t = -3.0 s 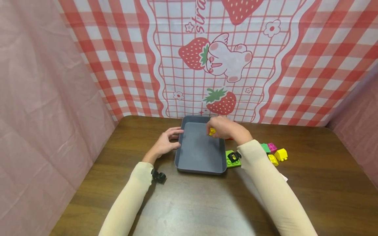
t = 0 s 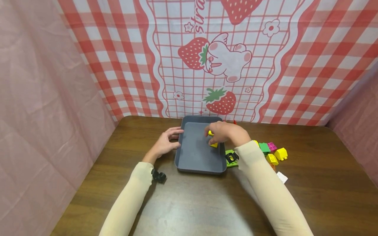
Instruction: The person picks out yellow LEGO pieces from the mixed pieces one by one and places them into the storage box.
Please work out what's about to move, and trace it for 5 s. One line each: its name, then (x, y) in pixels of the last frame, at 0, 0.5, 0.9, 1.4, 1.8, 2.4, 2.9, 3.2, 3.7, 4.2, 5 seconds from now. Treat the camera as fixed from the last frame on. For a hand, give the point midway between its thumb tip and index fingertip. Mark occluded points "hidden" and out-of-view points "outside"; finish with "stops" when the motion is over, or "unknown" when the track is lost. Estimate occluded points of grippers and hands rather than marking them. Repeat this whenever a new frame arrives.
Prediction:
right hand: (211, 140) (214, 139) (221, 141) (230, 142) (238, 143) (248, 142) (248, 142) (250, 143) (250, 147) (252, 148) (253, 148)

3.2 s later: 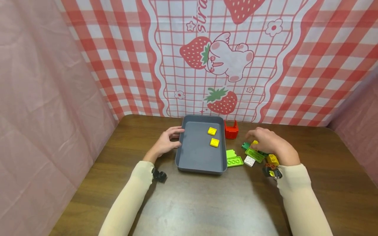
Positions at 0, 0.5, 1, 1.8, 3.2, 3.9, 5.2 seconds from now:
tall yellow LEGO brick: (255, 144) (254, 144) (254, 144) (254, 144) (255, 137) (253, 131) (246, 127)
long lime green LEGO plate: (255, 155) (255, 155) (255, 155) (255, 156) (254, 148) (251, 142) (245, 138)
right hand: (251, 143) (251, 147) (253, 148) (254, 148) (252, 140) (251, 135) (243, 131)

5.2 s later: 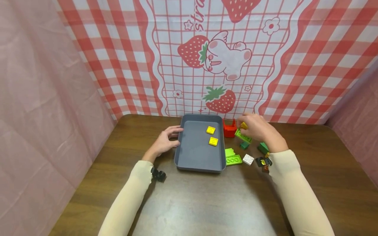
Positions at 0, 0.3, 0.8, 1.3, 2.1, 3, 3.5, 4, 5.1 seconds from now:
tall yellow LEGO brick: (244, 125) (240, 124) (234, 126) (232, 127) (219, 129) (208, 145) (210, 151) stops
long lime green LEGO plate: (243, 136) (240, 135) (234, 137) (230, 142) stops
right hand: (242, 130) (238, 130) (233, 131) (230, 134) (219, 135) (210, 147) (211, 153) stops

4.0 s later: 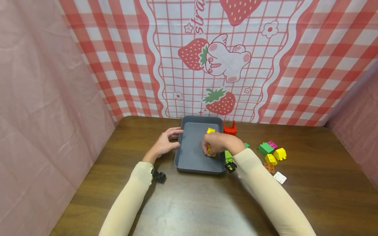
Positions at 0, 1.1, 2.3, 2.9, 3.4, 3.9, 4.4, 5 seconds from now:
right hand: (211, 155) (209, 154) (220, 146) (235, 146) (250, 148) (265, 147) (279, 147) (279, 152)

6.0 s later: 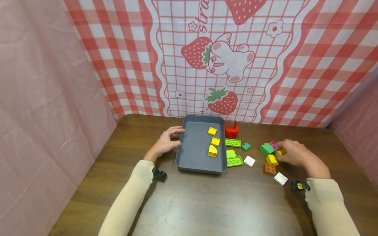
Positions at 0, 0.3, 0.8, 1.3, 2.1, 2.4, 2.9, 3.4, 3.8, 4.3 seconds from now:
large yellow LEGO brick: (281, 153) (281, 154) (280, 154) (281, 151) (281, 141) (280, 138) (278, 140) (278, 133) (273, 133) (265, 129)
right hand: (278, 156) (278, 156) (278, 157) (278, 154) (279, 143) (279, 141) (276, 143) (276, 137) (271, 136) (263, 133)

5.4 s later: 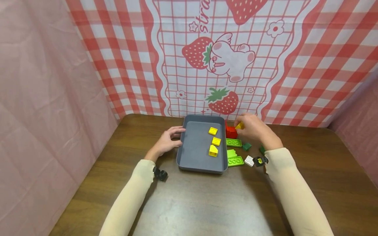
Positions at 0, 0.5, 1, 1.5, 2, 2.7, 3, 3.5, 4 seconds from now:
large yellow LEGO brick: (240, 126) (230, 126) (221, 126) (211, 127) (207, 133) (204, 140) stops
right hand: (239, 129) (229, 130) (221, 130) (212, 130) (208, 137) (206, 145) stops

